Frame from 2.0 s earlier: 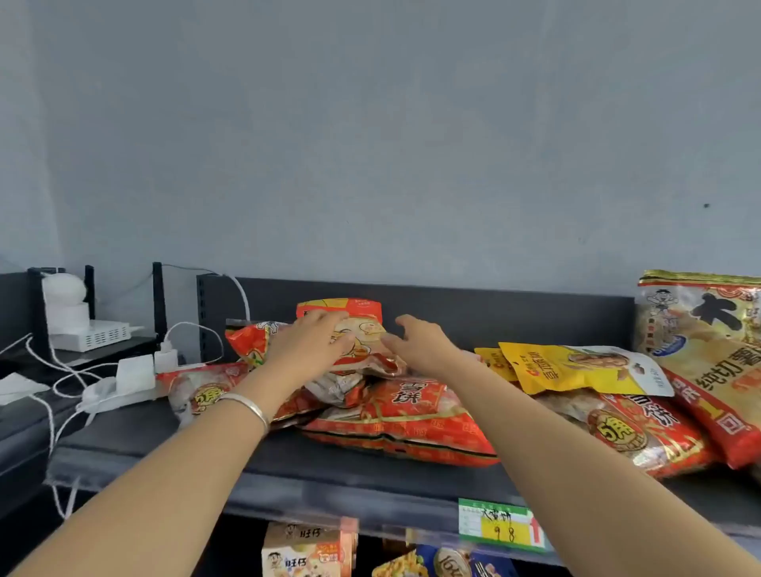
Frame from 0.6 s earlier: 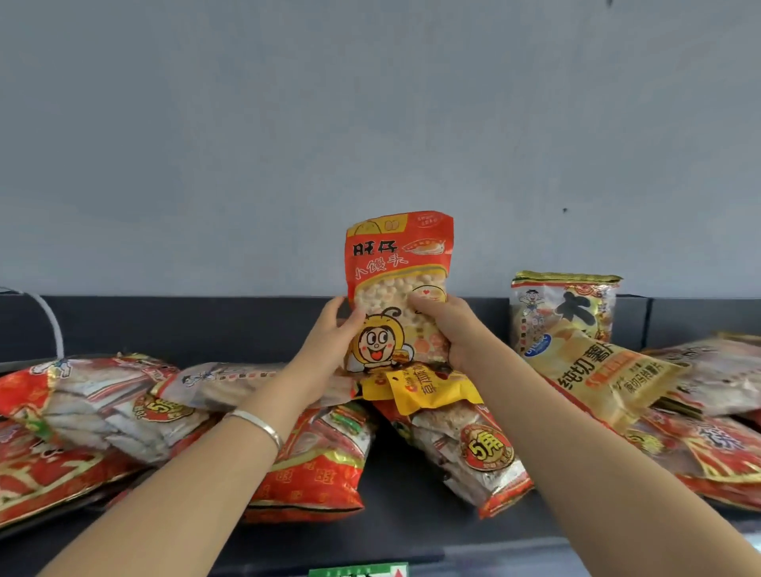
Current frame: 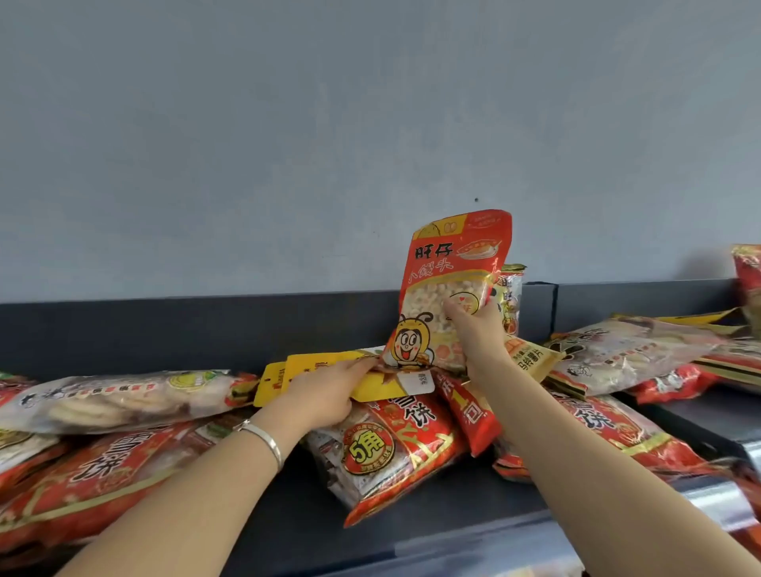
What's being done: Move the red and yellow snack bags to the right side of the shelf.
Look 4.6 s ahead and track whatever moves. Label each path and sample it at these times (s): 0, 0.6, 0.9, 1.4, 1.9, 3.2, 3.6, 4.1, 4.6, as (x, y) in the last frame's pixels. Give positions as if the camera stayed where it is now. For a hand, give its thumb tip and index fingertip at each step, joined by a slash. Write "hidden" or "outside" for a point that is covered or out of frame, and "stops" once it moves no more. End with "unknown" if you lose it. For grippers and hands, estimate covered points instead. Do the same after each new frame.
red snack pouch with cartoon bee: (447, 293) (460, 301) (460, 303) (501, 298) outside outside outside outside outside
yellow walnut pouch: (363, 376) (332, 369) (341, 356) (387, 286) (712, 260) outside (730, 292) (753, 297) (748, 297)
left hand: (350, 391)/(378, 351) (326, 365)/(302, 387) (355, 350)/(350, 350) (378, 298)/(381, 292) (695, 253)/(680, 250) (736, 242)/(730, 236) (726, 279)/(697, 272) (747, 289)/(713, 256) outside
right hand: (443, 297)/(459, 301) (455, 307)/(473, 310) (455, 308)/(473, 308) (499, 304)/(517, 308) outside outside outside outside outside

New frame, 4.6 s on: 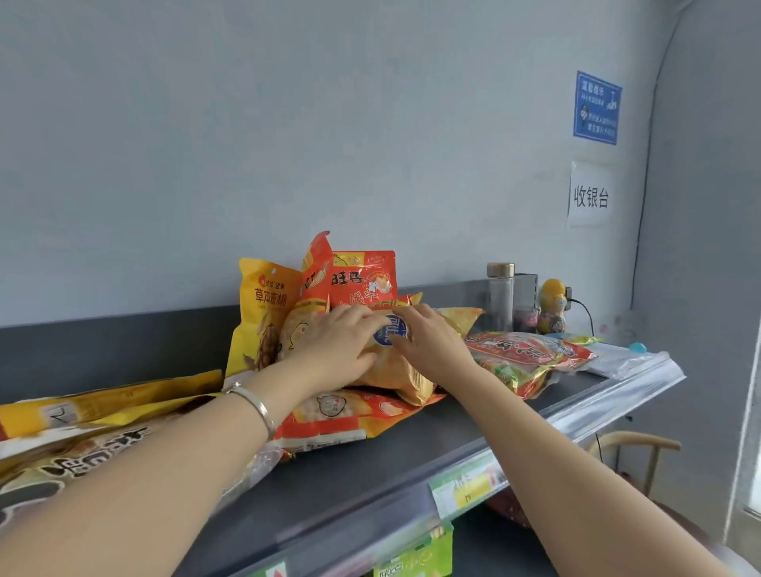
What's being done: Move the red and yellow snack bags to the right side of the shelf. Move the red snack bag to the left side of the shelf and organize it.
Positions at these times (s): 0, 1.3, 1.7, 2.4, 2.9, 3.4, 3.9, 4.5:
large red rice cracker bag: (523, 360) (523, 360) (508, 357) (608, 324) (555, 318) (262, 260) hidden hidden
left hand: (381, 348)/(390, 310) (479, 378)/(486, 339) (471, 382)/(470, 334) (540, 299)/(505, 319) (485, 302)/(462, 302) (235, 302)/(201, 300) unknown
right hand: (392, 331)/(392, 305) (558, 335)/(577, 358) (517, 354)/(523, 353) (681, 315)/(671, 313) (633, 316)/(590, 326) (282, 265)/(335, 279) outside unknown

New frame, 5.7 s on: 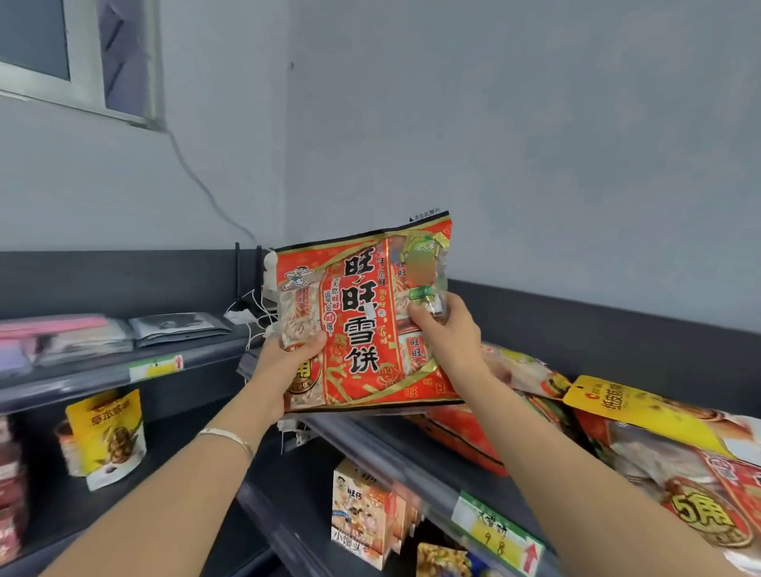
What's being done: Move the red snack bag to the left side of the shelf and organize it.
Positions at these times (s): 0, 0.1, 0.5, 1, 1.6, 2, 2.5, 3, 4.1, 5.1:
large red rice cracker bag: (363, 319) (365, 310) (375, 298) (391, 280) (400, 238) (395, 265) (465, 291) (495, 315) (489, 274) (524, 337)
pale clear rice cracker bag: (523, 371) (523, 371) (523, 371) (479, 356) (489, 325) (520, 312) (549, 272) (627, 376) (622, 384) (622, 384)
left hand: (333, 335)/(315, 333) (333, 322)/(313, 324) (346, 299)/(326, 299) (363, 280)/(362, 276) (386, 256)/(368, 240) (394, 275)/(372, 253) (446, 300)/(429, 266) (483, 328)/(469, 298) (450, 277)/(448, 261) (488, 304)/(479, 332)
right hand: (409, 300)/(427, 296) (408, 290)/(420, 292) (454, 331)/(458, 308) (465, 343)/(477, 330) (508, 303)/(546, 261) (569, 299)/(576, 295) (600, 269)/(617, 245) (624, 419)/(617, 356) (525, 298)/(565, 302) (557, 344)/(592, 357)

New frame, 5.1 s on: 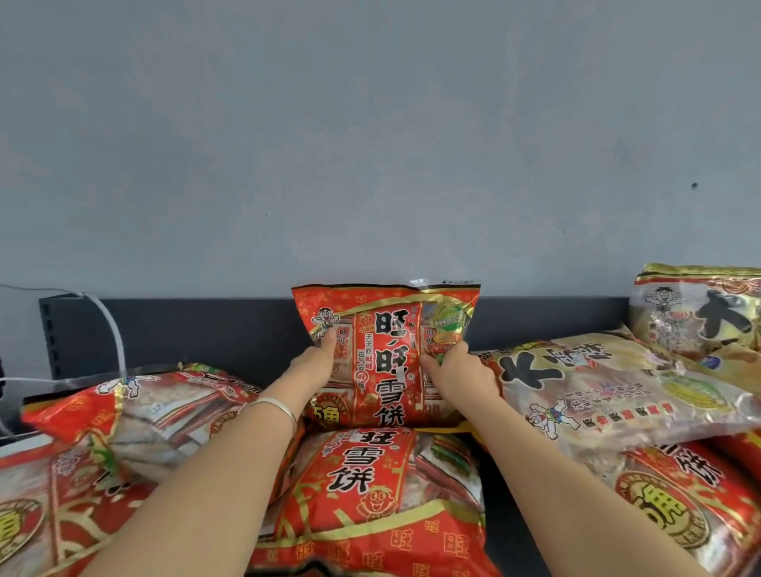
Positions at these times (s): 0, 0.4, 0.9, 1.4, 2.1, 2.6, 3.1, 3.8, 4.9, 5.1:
large red rice cracker bag: (155, 416) (155, 416) (155, 416) (159, 452) (71, 413) (29, 457) (42, 451) stops
large red rice cracker bag: (375, 500) (375, 500) (375, 500) (375, 500) (375, 500) (375, 500) (363, 509) (389, 526) (356, 455) (360, 454)
left hand: (332, 324)/(321, 360) (331, 337)/(300, 339) (232, 364)/(229, 346) (118, 367)/(85, 352) (37, 350)/(34, 329) (7, 438)/(29, 404) (317, 499)/(330, 438) (334, 562)/(362, 486) (265, 416)/(214, 391) (301, 459)/(232, 415)
right hand: (423, 352)/(453, 354) (418, 348)/(466, 327) (270, 383)/(295, 358) (238, 401)/(275, 400) (151, 398)/(152, 399) (91, 427)/(114, 402) (331, 442)/(343, 407) (393, 457)/(417, 463) (451, 414)/(457, 350) (441, 431)/(455, 370)

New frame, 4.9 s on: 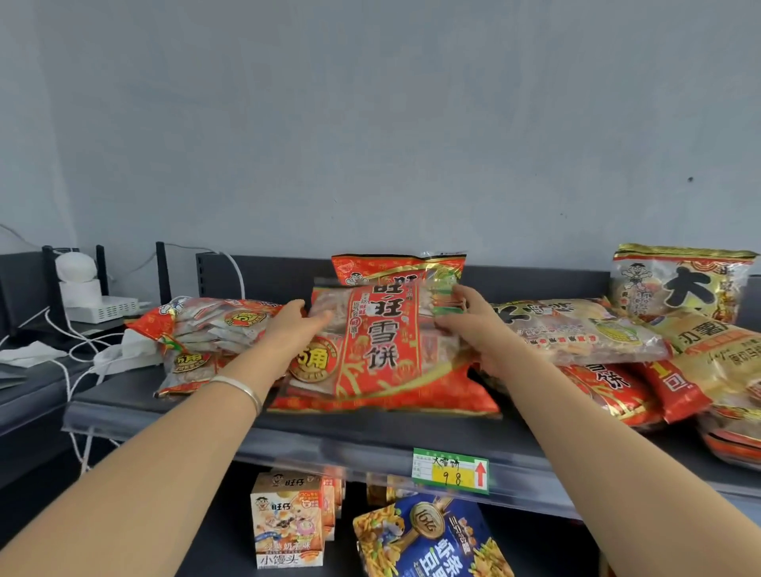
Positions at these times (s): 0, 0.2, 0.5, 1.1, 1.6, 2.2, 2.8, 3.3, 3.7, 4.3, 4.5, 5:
large red rice cracker bag: (214, 324) (214, 324) (214, 324) (214, 324) (214, 324) (229, 323) (224, 323) (202, 307) (202, 274) (347, 340) (370, 328) (381, 335)
large red rice cracker bag: (380, 345) (384, 348) (385, 319) (380, 333) (375, 331) (386, 332) stops
left hand: (331, 308)/(304, 299) (349, 337)/(312, 316) (356, 319)/(334, 295) (364, 325)/(325, 303) (345, 322)/(339, 302) (198, 303)/(185, 283) (166, 297)/(190, 312) (145, 284)/(167, 295) (133, 241)/(167, 249) (282, 269)/(303, 282) (321, 274)/(309, 275) (354, 307)/(325, 291)
right hand: (433, 318)/(447, 288) (428, 330)/(445, 301) (425, 305)/(461, 271) (399, 319)/(450, 299) (404, 310)/(417, 286) (270, 307)/(287, 297) (257, 317)/(286, 301) (264, 310)/(259, 275) (315, 251)/(312, 242) (410, 310)/(409, 312) (451, 311)/(443, 314) (448, 311)/(468, 321)

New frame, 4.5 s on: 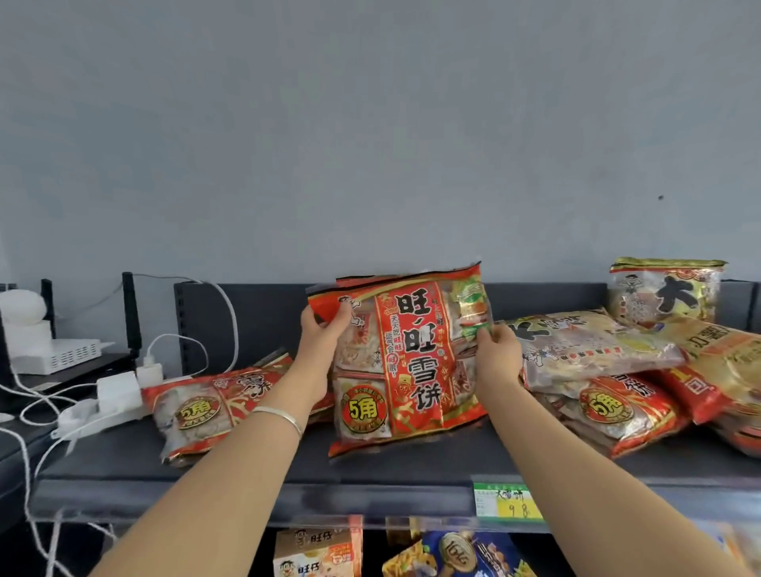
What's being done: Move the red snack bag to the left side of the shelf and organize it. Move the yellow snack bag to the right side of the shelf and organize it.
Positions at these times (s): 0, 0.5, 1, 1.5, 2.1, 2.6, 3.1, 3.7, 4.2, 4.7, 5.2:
large red rice cracker bag: (407, 357) (416, 363) (415, 371) stops
gold and red potato chip bag: (716, 363) (716, 363) (716, 363) (716, 363) (716, 363) (716, 363) (716, 363) (716, 363) (716, 363) (716, 363) (679, 371)
left hand: (354, 304)/(330, 304) (387, 337)/(345, 319) (370, 348)/(337, 329) (268, 360)/(268, 345) (215, 387)/(175, 382) (207, 389)/(177, 383) (293, 368)/(295, 351) (467, 405)/(462, 365) (482, 375)/(479, 345) (633, 368)/(629, 334) (696, 364)/(681, 325)
right hand: (483, 333)/(474, 336) (483, 333)/(495, 341) (470, 343)/(498, 327) (302, 373)/(302, 355) (273, 364)/(296, 369) (266, 368)/(291, 382) (297, 346)/(295, 328) (473, 390)/(489, 348) (494, 367)/(489, 344) (681, 331)/(672, 311) (713, 364)/(723, 350)

